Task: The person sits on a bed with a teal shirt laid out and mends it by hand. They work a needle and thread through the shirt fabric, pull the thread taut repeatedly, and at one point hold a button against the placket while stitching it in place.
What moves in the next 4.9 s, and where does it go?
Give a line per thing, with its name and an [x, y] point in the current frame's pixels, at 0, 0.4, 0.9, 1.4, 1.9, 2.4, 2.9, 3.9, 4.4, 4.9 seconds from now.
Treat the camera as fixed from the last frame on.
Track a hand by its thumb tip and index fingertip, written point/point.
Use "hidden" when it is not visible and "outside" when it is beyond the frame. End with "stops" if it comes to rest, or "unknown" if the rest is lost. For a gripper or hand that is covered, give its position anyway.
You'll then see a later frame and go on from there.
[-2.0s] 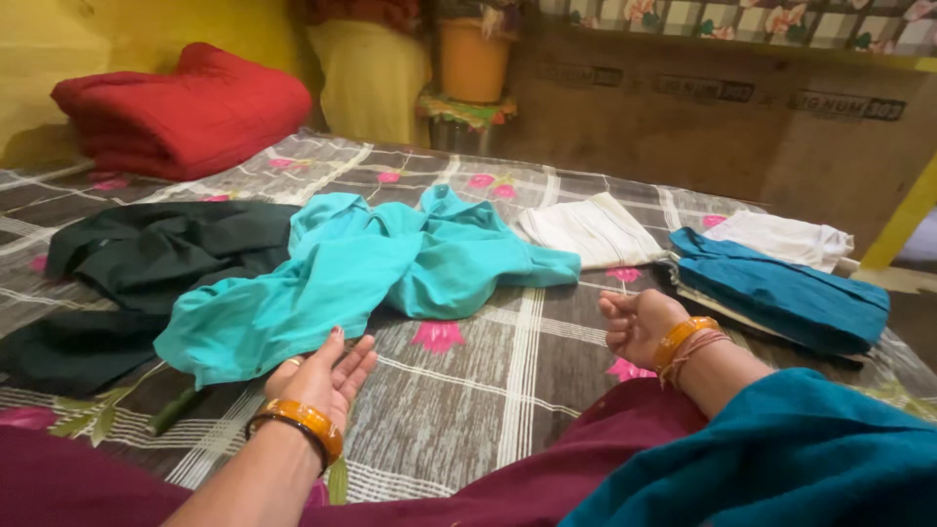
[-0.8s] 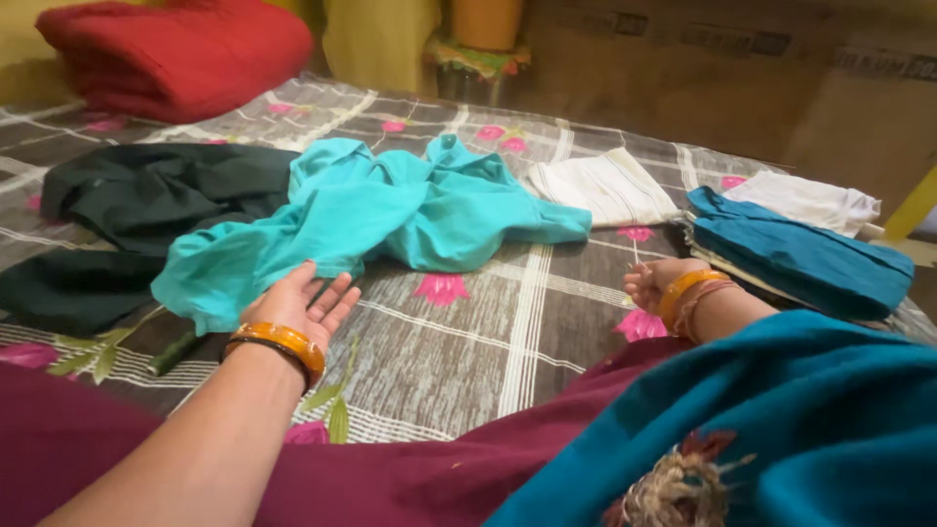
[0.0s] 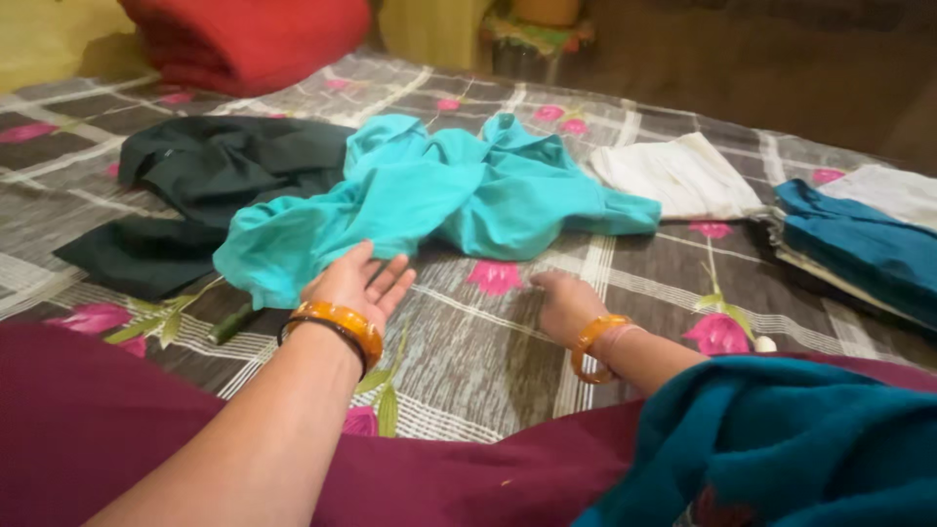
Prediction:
left hand: [366, 247]/[367, 250] [357, 244]/[362, 246] [353, 250]/[354, 256] [325, 249]/[330, 252] [287, 249]/[302, 254] [297, 256]/[312, 251] [334, 253]/[341, 252] [342, 255]/[352, 257] [350, 253]/[356, 255] [354, 251]/[359, 252]
right hand: [539, 302]/[525, 276] [543, 292]/[547, 308] [622, 246]/[629, 253] [689, 258]/[697, 263] [781, 279]/[797, 272] [761, 278]/[803, 276] [699, 243]/[749, 195] [558, 373]/[553, 349] [568, 325]/[567, 333] [548, 358]/[552, 312]

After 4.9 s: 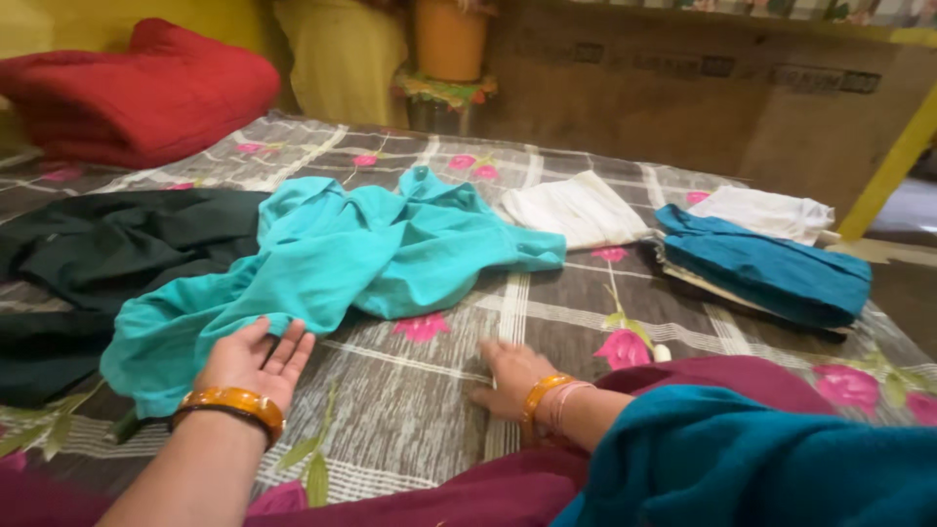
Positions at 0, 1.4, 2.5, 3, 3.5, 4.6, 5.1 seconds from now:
sewing needle with thread: hidden [552, 269] hidden hidden hidden [386, 278] hidden
left hand: [264, 322]/[270, 321] [248, 274]/[259, 279] [239, 251]/[246, 259] [194, 277]/[182, 291] [218, 278]/[228, 287] [304, 312]/[314, 321] [310, 320]/[315, 334]
right hand: [477, 399]/[476, 353] [553, 277]/[556, 281] [590, 229]/[592, 243] [640, 256]/[639, 254] [581, 287]/[609, 262] [394, 280]/[414, 316] [412, 350]/[421, 365]

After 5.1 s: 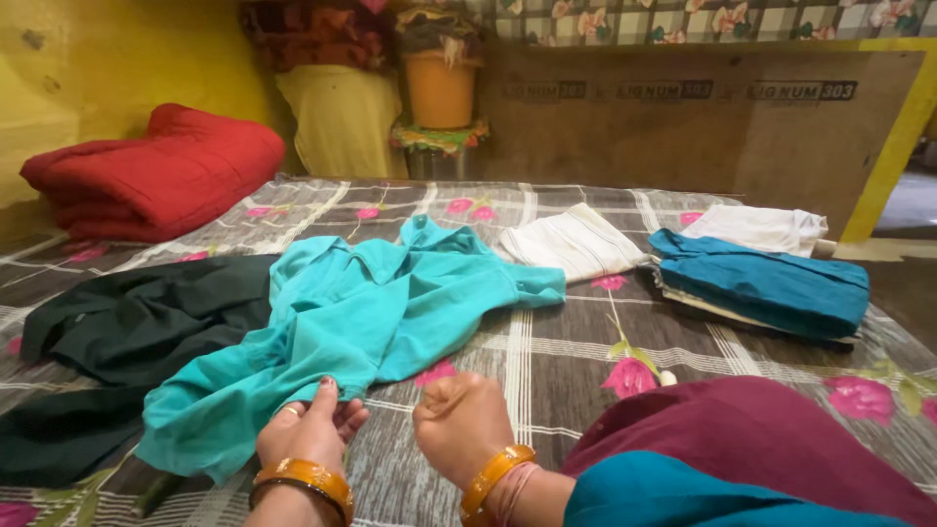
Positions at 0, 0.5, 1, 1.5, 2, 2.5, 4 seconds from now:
left hand: [327, 381]/[333, 395] [333, 388]/[337, 408] [386, 427]/[380, 444] [386, 430]/[380, 442] [387, 429]/[377, 445] [370, 424]/[360, 443] [390, 433]/[382, 450]
right hand: [426, 406]/[435, 420] [442, 417]/[459, 434] [448, 431]/[465, 450] [453, 430]/[474, 451] [451, 436]/[473, 457] [455, 454]/[457, 469] [413, 401]/[416, 404]

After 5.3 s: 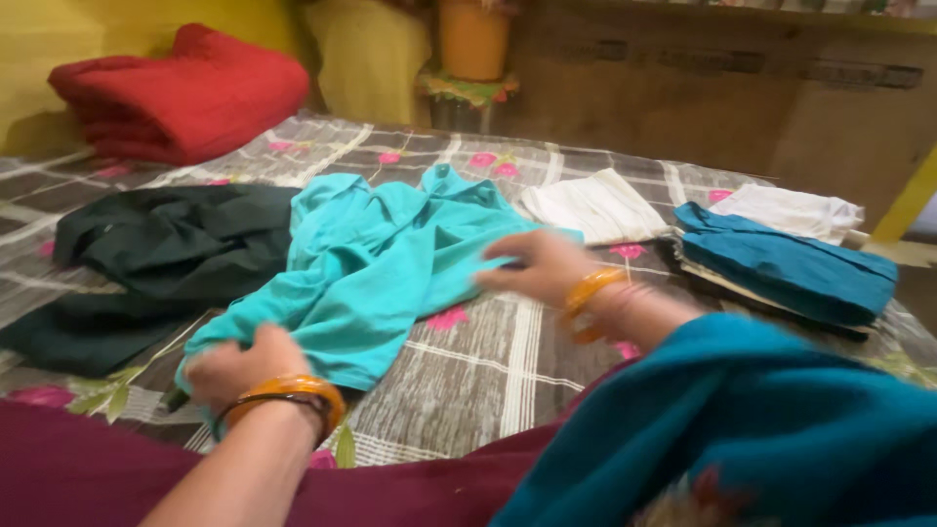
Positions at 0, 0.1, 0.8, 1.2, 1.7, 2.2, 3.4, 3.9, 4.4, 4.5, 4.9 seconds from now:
sewing needle with thread: hidden hidden hidden hidden hidden [615, 236] [584, 246] hidden hidden hidden hidden
left hand: [263, 323]/[231, 335] [296, 284]/[260, 289] [456, 354]/[456, 352] [533, 435]/[535, 437] [337, 293]/[353, 305] [121, 199]/[124, 203] [556, 310]/[557, 314] [357, 302]/[351, 312] [145, 231]/[129, 223] [183, 246]/[140, 218] [434, 240]/[436, 230]
right hand: [484, 284]/[489, 261] [564, 263]/[569, 248] [629, 326]/[660, 336] [632, 317]/[649, 332] [664, 253]/[655, 256] [632, 235]/[629, 231] [609, 239]/[608, 244] [656, 264]/[660, 260] [656, 258]/[661, 253] [649, 262]/[649, 250] [610, 237]/[605, 239]

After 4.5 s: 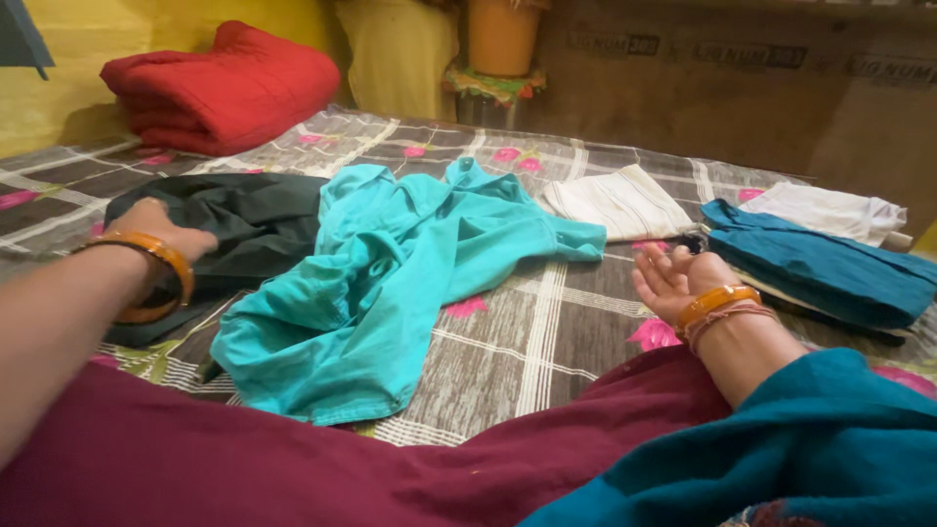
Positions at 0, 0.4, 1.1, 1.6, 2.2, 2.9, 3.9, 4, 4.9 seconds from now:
sewing needle with thread: hidden hidden [567, 239] [551, 250] [540, 261] [628, 261] [647, 237] [657, 229] [461, 211]
left hand: [213, 236]/[174, 209] [454, 232]/[456, 222] [564, 249]/[546, 250] [537, 220]/[534, 227] [521, 212]/[520, 224] [395, 189]/[399, 190] [539, 215]/[540, 217] [608, 236]/[590, 217] [459, 211]/[454, 221]
right hand: [674, 259]/[673, 247] [633, 232]/[628, 234] [590, 225]/[585, 226] [599, 233]/[596, 239] [584, 249]/[580, 253] [643, 251]/[662, 256] [667, 241]/[671, 231] [669, 238]/[678, 232] [679, 255]/[678, 241]

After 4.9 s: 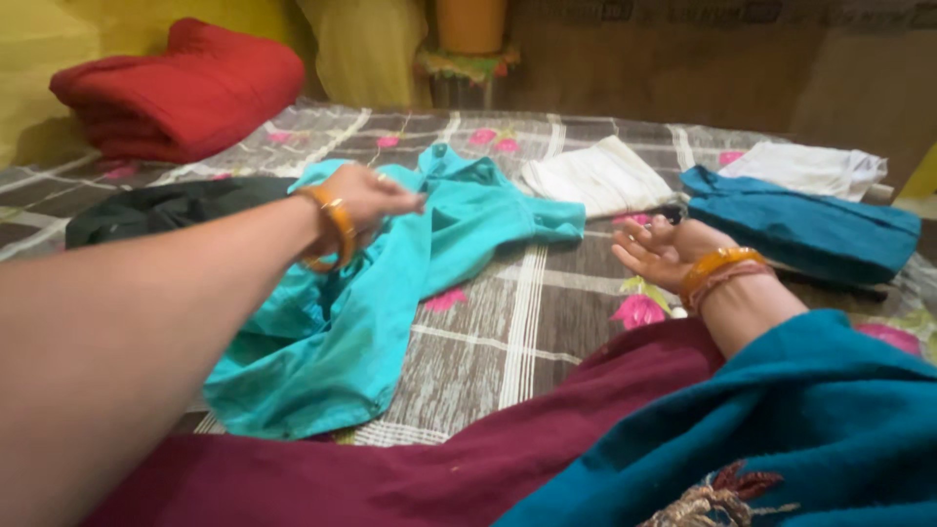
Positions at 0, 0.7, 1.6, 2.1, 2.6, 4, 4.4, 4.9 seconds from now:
teal shirt: [381, 271] [381, 271] [381, 271] [381, 271] [339, 276] [363, 264] stops
sewing needle with thread: [426, 202] [244, 213] [238, 329] [302, 356] [218, 338] [530, 286] [351, 308] [386, 320]
left hand: [421, 202]/[418, 213] [222, 216]/[224, 224] [227, 322]/[235, 324] [287, 360]/[293, 350] [210, 342]/[208, 345] [523, 282]/[522, 297] [347, 310]/[348, 321] [381, 318]/[374, 326]
right hand: [648, 234]/[646, 219] [662, 238]/[659, 220] [731, 235]/[729, 215] [753, 254]/[748, 243] [735, 228]/[744, 233] [632, 235]/[646, 223] [673, 237]/[681, 233] [675, 243]/[704, 254]

